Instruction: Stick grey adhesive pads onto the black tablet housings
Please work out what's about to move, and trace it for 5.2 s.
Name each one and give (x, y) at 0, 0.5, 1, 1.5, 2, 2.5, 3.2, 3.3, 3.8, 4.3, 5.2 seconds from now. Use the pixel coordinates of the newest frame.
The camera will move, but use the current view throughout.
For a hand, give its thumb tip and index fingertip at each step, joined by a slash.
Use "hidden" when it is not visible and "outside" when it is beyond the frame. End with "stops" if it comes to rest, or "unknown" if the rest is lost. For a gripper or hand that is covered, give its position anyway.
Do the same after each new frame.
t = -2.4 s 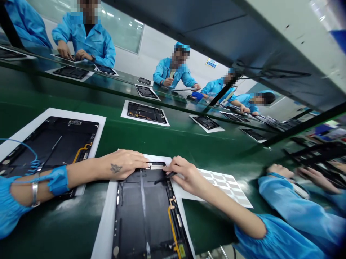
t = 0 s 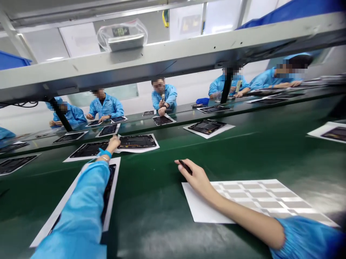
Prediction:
black tweezers: (185, 167) (236, 164) (241, 187) (228, 185) (232, 186) (216, 164) (168, 167) (167, 167) (167, 167) (167, 167) (168, 171)
black tablet housing on white sheet: hidden (147, 194) (152, 217) (153, 223) (153, 223) (157, 234) stops
grey adhesive pad: hidden hidden hidden (222, 199) (223, 201) (199, 176) (160, 185) stops
right hand: (179, 165)/(173, 164) (224, 155)/(210, 156) (231, 186)/(231, 192) (219, 183)/(225, 191) (219, 184)/(230, 197) (210, 160)/(211, 166) (160, 167)/(171, 177) (160, 167)/(170, 177) (160, 167)/(170, 176) (159, 168)/(168, 176) (160, 170)/(165, 177)

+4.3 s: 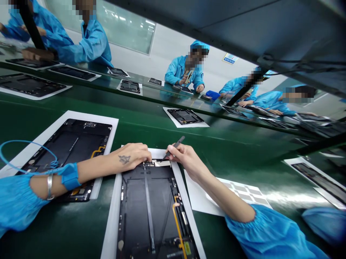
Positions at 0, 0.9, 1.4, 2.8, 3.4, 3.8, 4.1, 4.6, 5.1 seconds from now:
black tweezers: (174, 147) (174, 151) (169, 159) (183, 154) (181, 154) (189, 147) (177, 153) (162, 161) (174, 167)
left hand: (147, 156)/(148, 163) (140, 158)/(151, 163) (140, 158)/(149, 164) (145, 159)/(157, 164) (141, 159)/(155, 163) (147, 157)/(165, 163) (143, 156)/(151, 161) (142, 161)/(148, 165) (145, 161)/(149, 165)
right hand: (166, 146)/(169, 156) (168, 148)/(166, 156) (161, 157)/(157, 162) (178, 150)/(176, 158) (176, 150)/(175, 159) (181, 148)/(174, 151) (159, 160)/(158, 164) (166, 161)/(166, 165) (170, 166)/(164, 168)

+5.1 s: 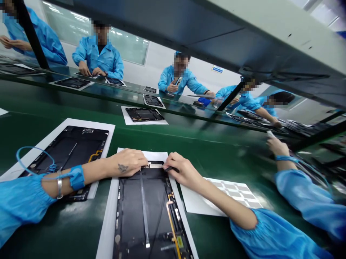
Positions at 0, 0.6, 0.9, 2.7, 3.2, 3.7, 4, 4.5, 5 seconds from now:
black tweezers: (168, 169) (156, 166) (169, 162) (176, 154) (261, 162) (228, 181) (221, 177) (217, 175) (231, 171)
black tablet housing on white sheet: (148, 212) (148, 212) (147, 206) (82, 105) (82, 105) (82, 105) (82, 105) hidden hidden
black tablet housing on white sheet: (144, 114) (144, 114) (144, 114) (129, 109) (141, 159) (143, 217) stops
grey adhesive pad: hidden hidden hidden hidden hidden hidden hidden (206, 188) (211, 178)
left hand: (140, 164)/(145, 168) (143, 160)/(146, 163) (143, 160)/(140, 161) (117, 103)/(112, 100) (140, 210)/(149, 169) (163, 225)/(181, 205) (192, 200)/(202, 195) (192, 200)/(205, 199) (191, 199)/(204, 199)
right hand: (165, 168)/(159, 171) (156, 165)/(148, 167) (168, 162)/(161, 164) (173, 153)/(166, 152) (264, 149)/(230, 139) (224, 180)/(216, 180) (220, 173)/(211, 178) (215, 171)/(210, 177) (232, 165)/(222, 172)

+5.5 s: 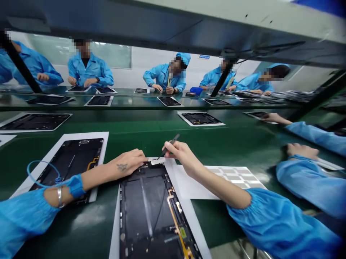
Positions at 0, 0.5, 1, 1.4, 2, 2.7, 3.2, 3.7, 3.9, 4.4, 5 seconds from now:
black tweezers: (170, 145) (164, 148) (165, 149) (165, 149) (165, 149) (159, 157) (158, 160) (173, 151) (172, 152) (172, 152) (175, 143)
grey adhesive pad: (157, 161) (155, 164) (155, 164) (155, 165) (155, 165) (153, 165) (152, 165) (156, 165) (155, 165) (156, 165) (158, 164)
left hand: (143, 162)/(147, 164) (142, 163)/(146, 169) (142, 163)/(146, 169) (142, 163)/(146, 169) (140, 163)/(149, 168) (139, 165)/(149, 168) (140, 166)/(147, 170) (139, 166)/(150, 167) (139, 166)/(150, 167) (139, 166)/(149, 168) (141, 165)/(157, 165)
right hand: (164, 143)/(165, 151) (158, 145)/(164, 157) (159, 146)/(165, 158) (159, 146)/(165, 158) (158, 146)/(163, 157) (152, 157)/(152, 162) (152, 161)/(151, 164) (168, 147)/(168, 154) (167, 149)/(167, 156) (168, 150)/(167, 156) (166, 144)/(163, 148)

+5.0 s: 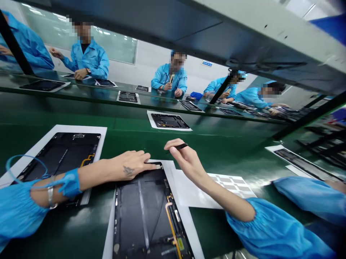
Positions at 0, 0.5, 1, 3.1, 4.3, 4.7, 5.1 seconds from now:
black tweezers: (180, 147) (172, 158) (165, 166) hidden (273, 161) (233, 172) (211, 162)
black tablet housing on white sheet: (146, 212) (146, 212) (146, 212) (79, 111) (98, 117) stops
black tablet housing on white sheet: (169, 122) (169, 122) (169, 122) (169, 122) hidden (144, 203) (143, 205)
grey adhesive pad: (157, 167) (147, 167) (153, 168) hidden hidden hidden hidden
left hand: (139, 166)/(156, 167) (134, 167)/(144, 171) (134, 169)/(145, 171) (105, 109)/(101, 105) unknown
right hand: (170, 147)/(165, 151) (150, 166)/(148, 170) (162, 166)/(158, 169) (173, 151)/(167, 152) (290, 146)/(239, 145) (229, 167)/(219, 169) (205, 160)/(202, 164)

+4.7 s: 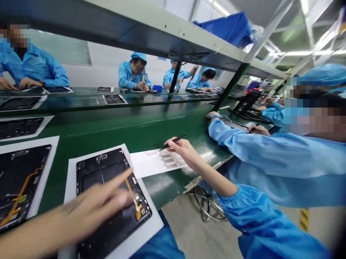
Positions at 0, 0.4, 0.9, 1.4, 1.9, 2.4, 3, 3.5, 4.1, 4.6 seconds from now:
black tweezers: (172, 143) (159, 141) (158, 141) (158, 142) (160, 133) (114, 142) stops
black tablet housing on white sheet: (108, 194) (110, 196) (110, 196) (110, 196) (114, 198) (111, 200) (105, 196) stops
grey adhesive pad: hidden hidden (153, 152) (153, 153) (150, 143) (110, 159) (113, 158) stops
left hand: (126, 184)/(137, 167) (143, 162)/(153, 158) (144, 163)/(153, 160) (143, 163)/(153, 160) (111, 150)/(109, 153) (95, 162)/(103, 164) (93, 164)/(105, 165) (94, 164)/(105, 164) (92, 164)/(106, 163) (92, 165)/(110, 162)
right hand: (166, 141)/(165, 145) (153, 141)/(156, 145) (153, 140)/(156, 146) (152, 141)/(156, 148) (155, 131)/(157, 135) (104, 140)/(115, 147) (106, 142)/(118, 147) stops

